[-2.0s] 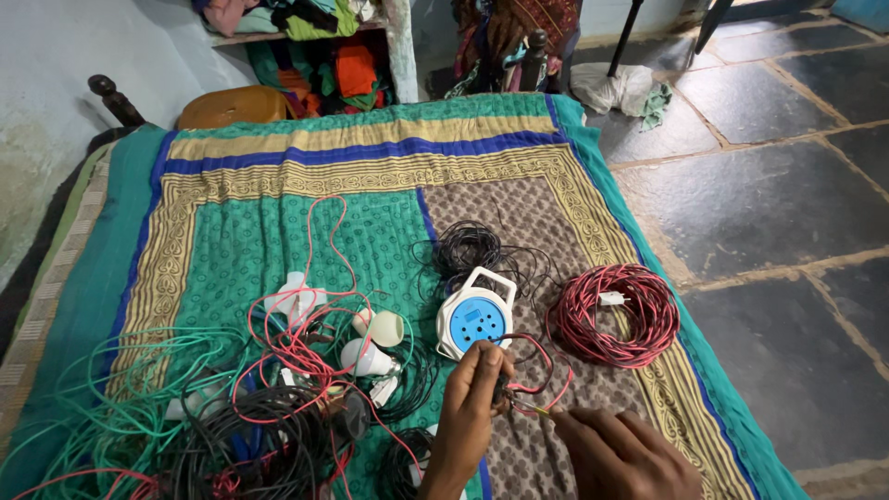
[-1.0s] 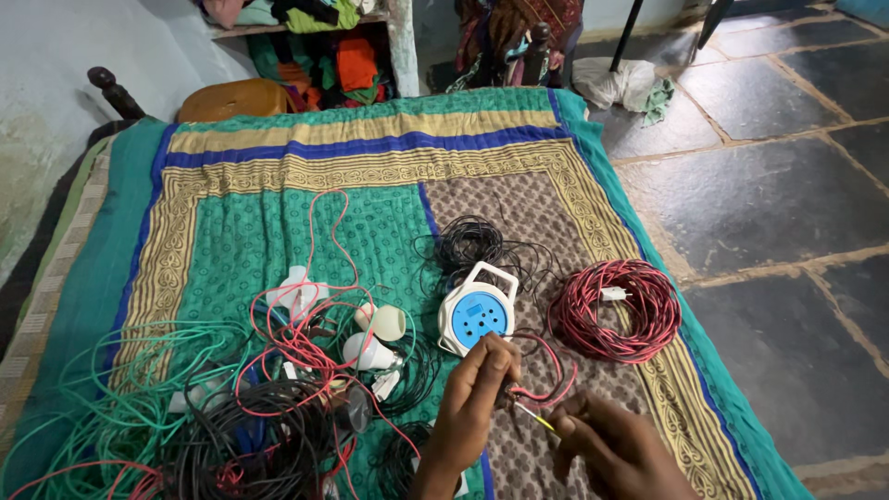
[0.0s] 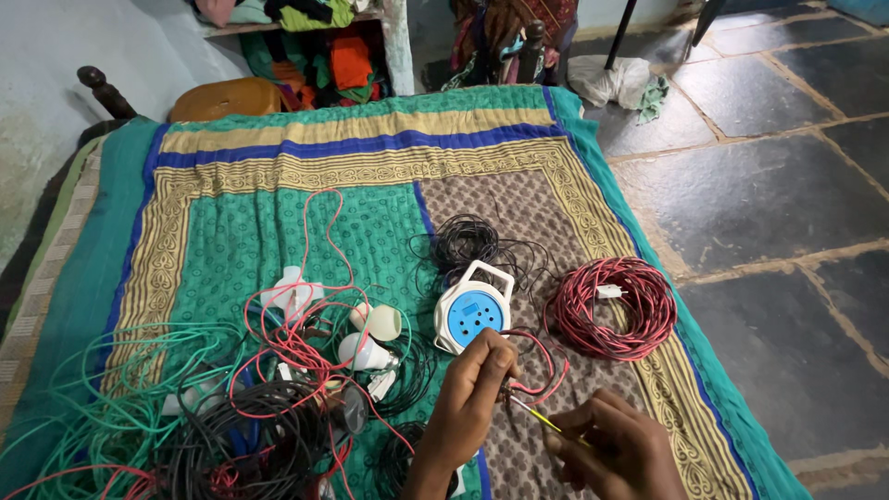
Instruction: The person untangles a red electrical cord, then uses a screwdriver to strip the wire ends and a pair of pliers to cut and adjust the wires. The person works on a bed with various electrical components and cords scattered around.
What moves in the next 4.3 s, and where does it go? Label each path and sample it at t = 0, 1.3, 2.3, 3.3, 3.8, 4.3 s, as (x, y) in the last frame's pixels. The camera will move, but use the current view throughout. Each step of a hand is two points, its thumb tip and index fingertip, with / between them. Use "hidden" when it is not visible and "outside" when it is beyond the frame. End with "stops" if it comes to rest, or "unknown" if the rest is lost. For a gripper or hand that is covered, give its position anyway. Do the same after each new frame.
yellow-handled screwdriver: (553, 428) (535, 414) (548, 407) (554, 407) stops
right hand: (553, 444)/(553, 429) (548, 426)/(543, 416) (561, 424)/(559, 403) (568, 418)/(565, 415) (574, 420)/(568, 405) (568, 418)/(565, 408)

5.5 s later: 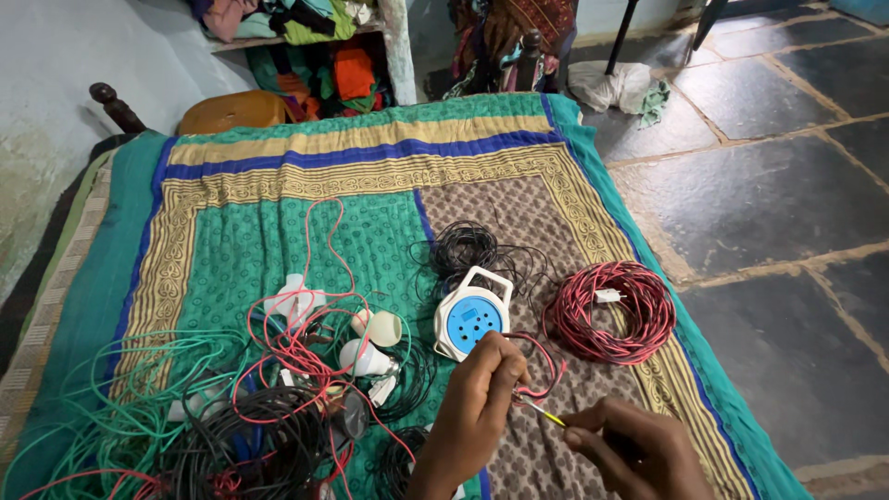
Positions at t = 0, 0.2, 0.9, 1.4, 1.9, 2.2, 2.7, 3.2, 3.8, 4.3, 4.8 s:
yellow-handled screwdriver: (556, 419) (555, 418) (553, 417) (561, 419) (593, 418) (583, 402) (582, 399) (585, 393) (593, 390) (594, 384) (698, 371)
left hand: (517, 358)/(517, 372) (514, 355)/(513, 372) (512, 358)/(512, 375) (516, 357)/(517, 377) (513, 354)/(519, 378) (510, 350)/(522, 373) (510, 349)/(523, 370) (512, 347)/(528, 368) (508, 347)/(526, 366) (506, 344)/(524, 365) (496, 343)/(518, 365)
right hand: (570, 437)/(567, 428) (565, 441)/(565, 423) (568, 434)/(564, 414) (564, 435)/(570, 417) (580, 422)/(586, 405) (539, 405)/(542, 390) (537, 402)/(541, 385) (538, 393)/(545, 378) (541, 390)/(545, 373) (544, 392)/(545, 373) (633, 364)/(642, 350)

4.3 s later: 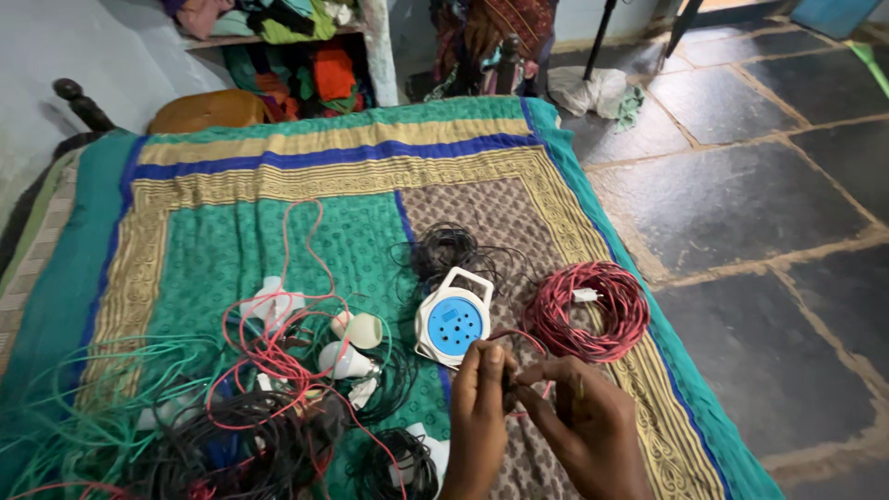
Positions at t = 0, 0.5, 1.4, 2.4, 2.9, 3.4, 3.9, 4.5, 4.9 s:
yellow-handled screwdriver: (578, 387) (678, 373) (653, 378) (578, 429) (575, 432) (555, 428) (583, 435) (564, 436) (560, 435)
short red and black cord with black plug: (521, 368) (527, 374) (528, 383) stops
left hand: (492, 348)/(510, 369) (481, 348)/(504, 369) (497, 369)/(501, 370) (494, 368)/(500, 372) (506, 374)/(509, 377) stops
right hand: (529, 396)/(530, 377) (616, 367)/(624, 354) (647, 386)/(648, 371) (585, 447)/(563, 413) (580, 449)/(566, 428) (572, 446)/(564, 430) (593, 438)/(574, 425) (531, 429)/(537, 411) (528, 429)/(536, 408)

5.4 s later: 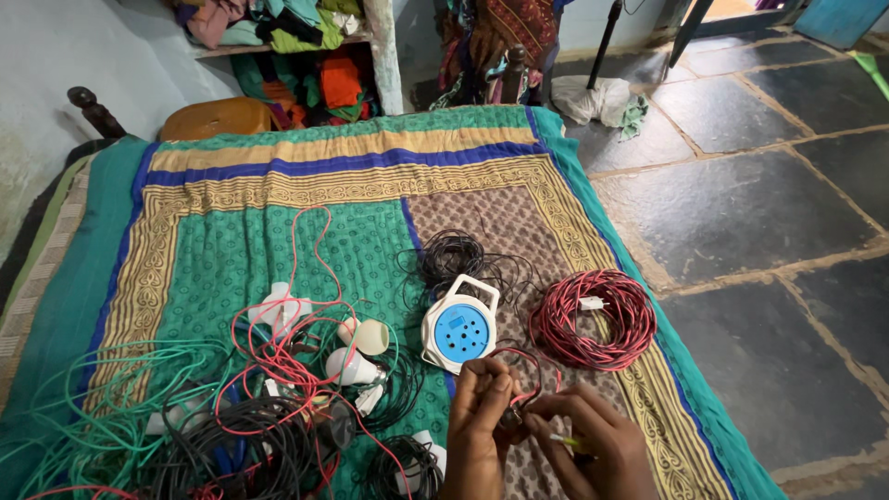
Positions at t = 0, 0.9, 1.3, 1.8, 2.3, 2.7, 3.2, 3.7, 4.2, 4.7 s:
yellow-handled screwdriver: (569, 442) (564, 448) (562, 451) (576, 442) (577, 455) (581, 456) (577, 456) (598, 454) (644, 393) (631, 407)
left hand: (502, 378)/(502, 374) (502, 374)/(501, 371) (504, 376)/(505, 373) (497, 373)/(500, 370) (503, 373)/(508, 369) (504, 370)/(506, 366) (511, 374)/(511, 369) (515, 373)/(515, 371) (514, 381)/(520, 378) (520, 389)/(533, 388)
right hand: (533, 425)/(539, 409) (527, 423)/(538, 411) (528, 431)/(536, 407) (536, 427)/(544, 400) (536, 430)/(539, 407) (536, 429)/(545, 401) (541, 434)/(540, 405) (549, 417)/(555, 400) (616, 395)/(624, 385) (613, 403)/(616, 394)

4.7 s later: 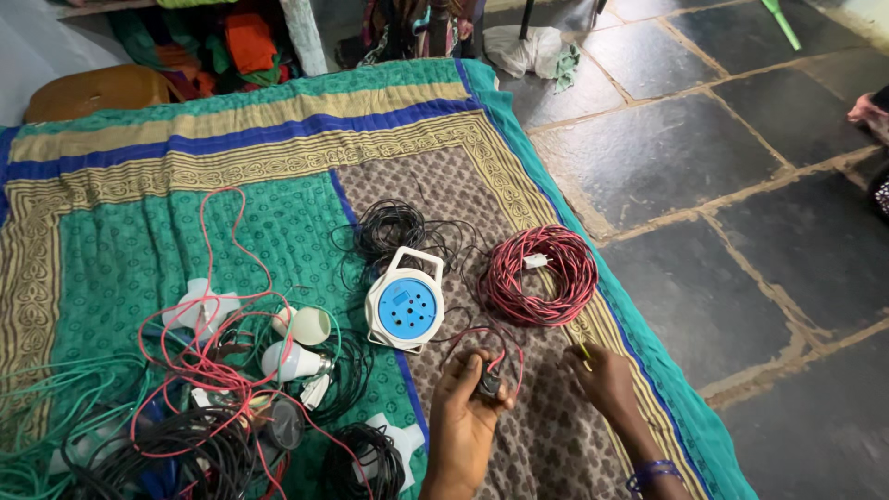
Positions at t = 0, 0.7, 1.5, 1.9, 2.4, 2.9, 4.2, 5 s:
yellow-handled screwdriver: (583, 356) (573, 352) (568, 363) (564, 360) (564, 361) (576, 356) (572, 345) (560, 353)
short red and black cord with black plug: (490, 362) (499, 356) (499, 356) (495, 353) (495, 350) (495, 345) (495, 349) (488, 361)
left hand: (472, 359)/(485, 356) (490, 366)/(499, 359) (521, 383)/(512, 363) (508, 386)/(498, 375) (498, 375)/(499, 376) (518, 393)/(508, 377) (498, 381)/(489, 366) (485, 396)/(481, 365)
right hand: (566, 354)/(568, 345) (525, 353)/(521, 347) (526, 355)/(520, 348) (523, 356)/(518, 356) (516, 371)/(522, 357) (525, 357)/(529, 350) (521, 356)/(519, 344) (515, 366)/(510, 360)

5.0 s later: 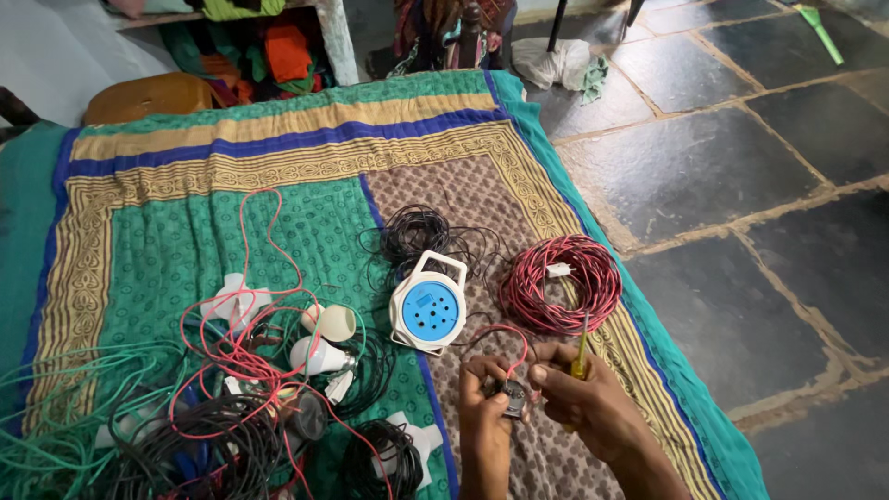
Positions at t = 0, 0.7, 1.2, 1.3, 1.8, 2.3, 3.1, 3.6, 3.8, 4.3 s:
yellow-handled screwdriver: (581, 360) (622, 321) (609, 326) (604, 327) (571, 340) (574, 342) (575, 338) (574, 338) (574, 339) (614, 312)
short red and black cord with black plug: (508, 364) (525, 341) (518, 344) (520, 340) (507, 347) (508, 347) (494, 338) (493, 340) (494, 341) (524, 325)
left hand: (504, 397)/(501, 368) (503, 396)/(488, 391) (494, 391)/(476, 369) (492, 362)/(482, 349) (502, 359)/(499, 347) (506, 372)/(500, 368) (500, 374)/(511, 386) (503, 377)/(511, 393) (503, 378)/(513, 394) (522, 404)/(515, 410)
right hand: (535, 370)/(530, 364) (576, 314)/(572, 317) (558, 327)/(557, 330) (551, 327)/(550, 331) (523, 346)/(518, 340) (528, 342)/(527, 344) (527, 334)/(518, 338) (525, 335)/(519, 343) (526, 336)/(520, 341) (565, 303)/(564, 315)

